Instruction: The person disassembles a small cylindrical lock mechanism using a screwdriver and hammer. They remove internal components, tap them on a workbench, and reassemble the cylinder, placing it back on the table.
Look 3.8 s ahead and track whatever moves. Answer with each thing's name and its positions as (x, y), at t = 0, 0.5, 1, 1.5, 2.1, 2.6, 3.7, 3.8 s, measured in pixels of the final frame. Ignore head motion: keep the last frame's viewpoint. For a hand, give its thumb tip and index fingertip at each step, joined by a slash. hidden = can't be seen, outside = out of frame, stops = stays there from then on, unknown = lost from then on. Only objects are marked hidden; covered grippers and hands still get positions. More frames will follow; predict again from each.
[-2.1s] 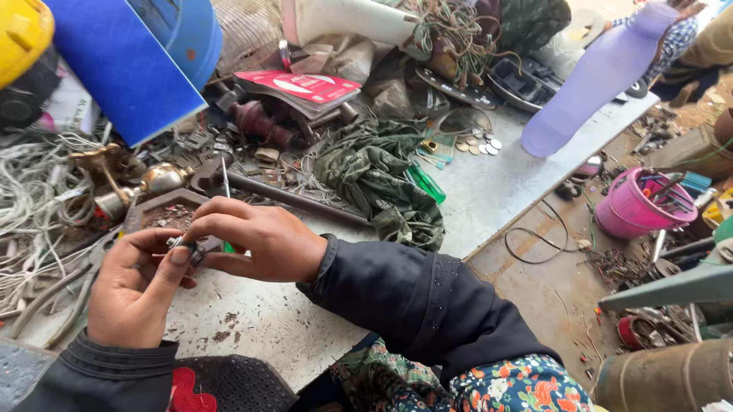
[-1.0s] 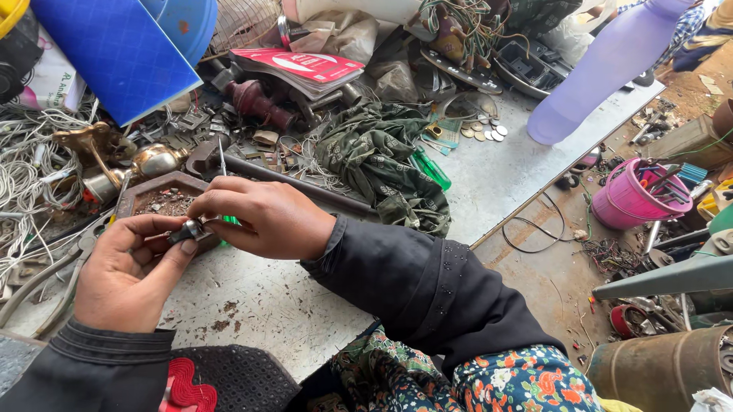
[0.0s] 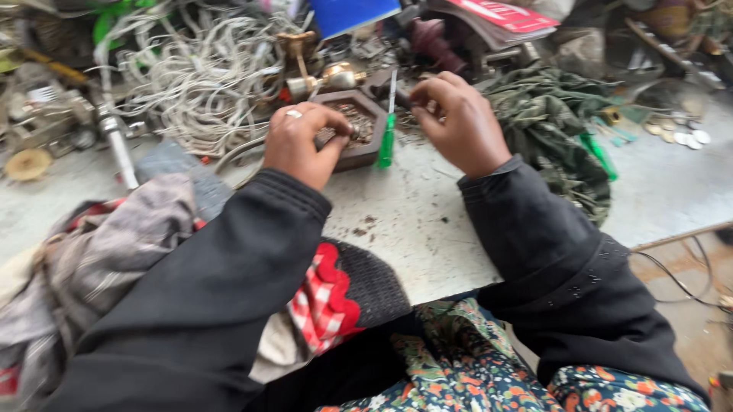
small metal lock cylinder: (347, 133) (312, 121) (305, 125) (303, 127) (280, 131) (280, 150) (295, 148) (297, 147)
dark metal hammer: (441, 108) (401, 115) (420, 76) (403, 66) (339, 123) (334, 131) (389, 134) (387, 135)
left hand: (342, 139)/(341, 130) (318, 124)/(309, 113) (305, 125)/(299, 104) (258, 86)/(257, 68) (280, 143)/(283, 114) (281, 157)/(270, 146) (303, 158)/(301, 133) (306, 156)/(303, 132)
right hand: (414, 110)/(414, 99) (391, 120)/(393, 103) (416, 80)/(416, 46) (397, 93)/(394, 52) (337, 134)/(327, 93) (328, 142)/(322, 100) (375, 136)/(366, 106) (374, 135)/(366, 106)

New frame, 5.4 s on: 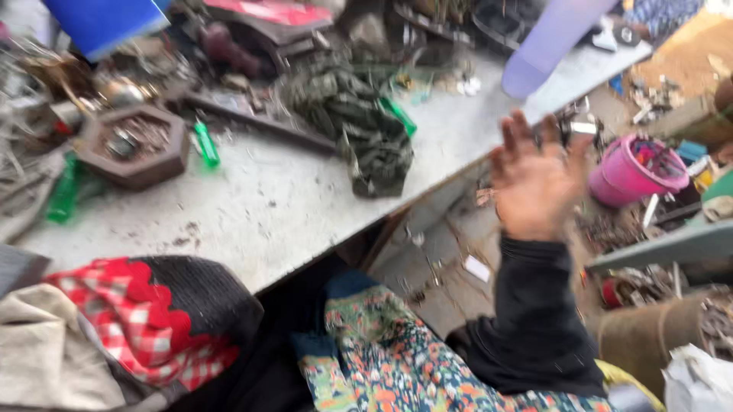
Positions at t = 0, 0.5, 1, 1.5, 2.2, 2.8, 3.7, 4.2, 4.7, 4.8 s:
right hand: (580, 138)/(542, 122) (687, 210)/(653, 190) (380, 245)/(364, 244) (329, 307)/(285, 298) (366, 124)/(358, 122) (350, 166)/(341, 163) (326, 167)/(319, 156) (316, 152)/(311, 148) (248, 285)/(247, 248) (255, 283)/(259, 250)

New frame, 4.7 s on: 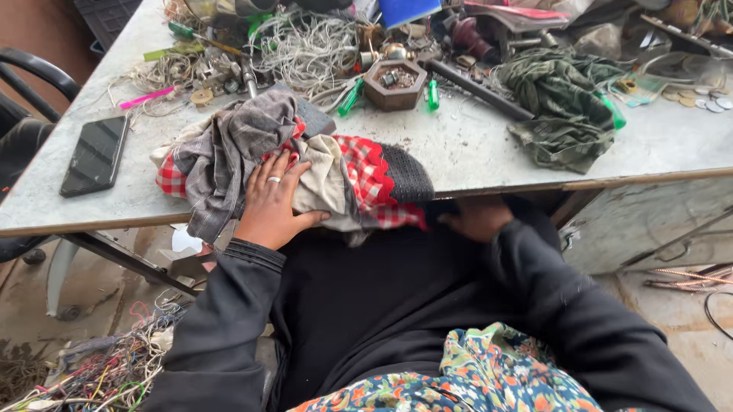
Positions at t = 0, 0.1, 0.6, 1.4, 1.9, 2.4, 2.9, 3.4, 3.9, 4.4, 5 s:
small metal lock cylinder: (389, 79) (389, 79) (389, 79) (389, 79) (389, 79) (389, 79) (389, 79) (375, 103) (396, 104) (398, 110) (401, 112)
dark metal hammer: (472, 87) (472, 87) (472, 87) (468, 116) (495, 86) (455, 111) (441, 116) (473, 95) (468, 104) stops
left hand: (335, 214)/(312, 152) (338, 212)/(314, 153) (325, 213)/(314, 173) (379, 122)/(373, 106) (380, 79)/(380, 70) (354, 52)/(367, 53) (364, 68)/(373, 67) (376, 124)/(384, 106) (393, 122)/(398, 105) (396, 131)/(396, 118) (400, 135)/(401, 116)
right hand: (429, 222)/(437, 197) (434, 224)/(444, 204) (474, 285)/(490, 272) (458, 127)/(464, 111) (500, 108)/(495, 81) (478, 127)/(461, 96) (454, 128)/(437, 103) (465, 104)/(453, 80) (404, 143)/(403, 112) (408, 146)/(408, 118) (417, 145)/(416, 118)

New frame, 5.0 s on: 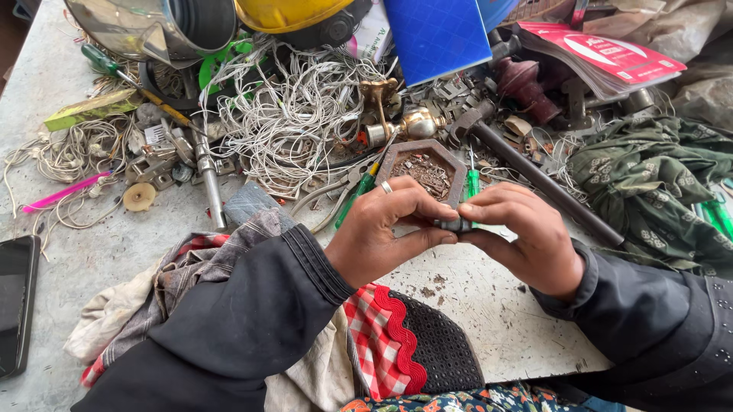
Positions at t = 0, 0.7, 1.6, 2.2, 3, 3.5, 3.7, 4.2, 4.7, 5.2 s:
small metal lock cylinder: (454, 223) (452, 216) (452, 215) (450, 212) (453, 199) (449, 211) (444, 221) (445, 232) (451, 230) (452, 224)
left hand: (447, 241)/(449, 215) (444, 232)/(451, 209) (445, 231)/(452, 203) (446, 221)/(455, 197) (439, 212)/(446, 188) (450, 230)/(434, 203) (448, 233)/(425, 214) (448, 238)/(423, 229) stops
right hand: (464, 239)/(467, 212) (464, 235)/(463, 204) (479, 228)/(460, 205) (458, 236)/(460, 205) (451, 236)/(455, 189) (453, 237)/(457, 204) (448, 248)/(453, 214) (449, 257)/(446, 224) (457, 251)/(440, 224) (462, 246)/(442, 218)

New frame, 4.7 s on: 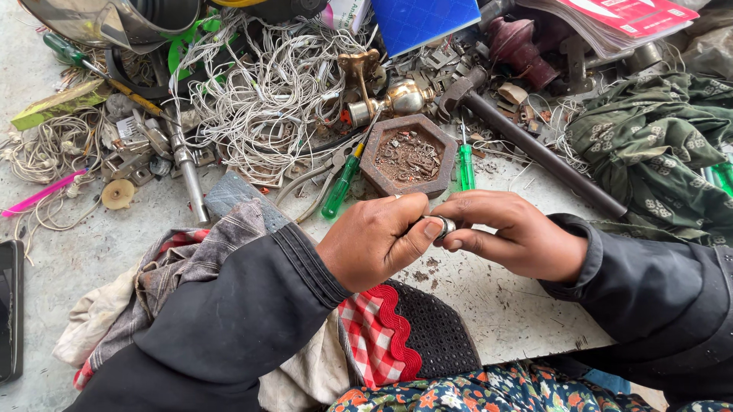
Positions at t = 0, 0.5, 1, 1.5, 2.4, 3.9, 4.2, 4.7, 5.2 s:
small metal lock cylinder: (439, 227) (439, 219) (426, 185) (443, 201) (453, 212) (408, 198) (376, 175) (358, 175) (361, 175)
dark metal hammer: (528, 145) (528, 145) (528, 145) (528, 145) (528, 145) (528, 145) (528, 145) (491, 139) (488, 132)
left hand: (437, 228)/(414, 228) (441, 229)/(417, 222) (423, 202)/(418, 176) (430, 217)/(450, 179) (441, 236)/(437, 204) (407, 217)/(416, 183) (388, 194)/(392, 164) (373, 183)/(387, 148) (366, 176)/(376, 140)
right hand: (448, 245)/(429, 216) (454, 239)/(432, 209) (456, 213)/(436, 170) (457, 224)/(445, 187) (465, 230)/(457, 192) (441, 202)/(423, 195) (446, 181)/(440, 148) (463, 147)/(471, 113) (479, 146)/(474, 107)

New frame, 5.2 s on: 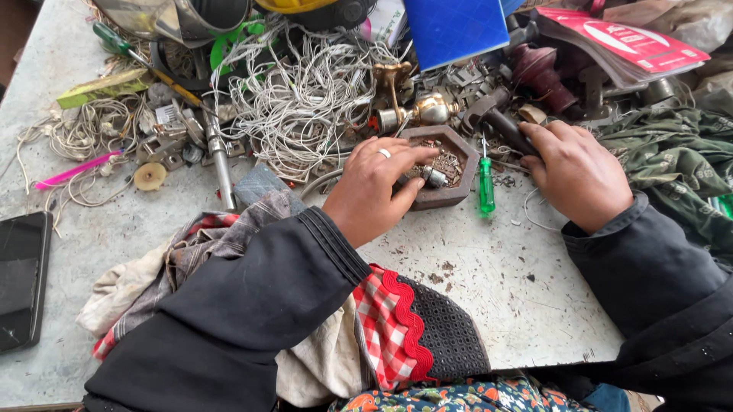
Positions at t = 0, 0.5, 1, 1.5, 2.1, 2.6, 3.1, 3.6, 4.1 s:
small metal lock cylinder: (433, 176) (422, 184) (422, 184) (422, 184) (422, 184) (417, 179) (456, 212) (459, 211) (462, 215)
dark metal hammer: (535, 151) (543, 132) (612, 135) (657, 127) (511, 179) (544, 144) (543, 167) stops
left hand: (417, 182)/(432, 148) (411, 159)/(417, 124) (363, 122)/(378, 99) (377, 128)/(393, 105) (391, 137)/(400, 111) (414, 194)/(410, 171) (442, 230)/(456, 198) (444, 228)/(457, 200) (448, 229)/(467, 201)
right hand: (525, 163)/(522, 126) (546, 146)/(535, 107) (538, 199)/(525, 178) (548, 191)/(549, 186) (521, 194)/(503, 152) (537, 155)/(534, 107) (458, 240)/(458, 206) (461, 234)/(461, 207) (462, 239)/(455, 213)

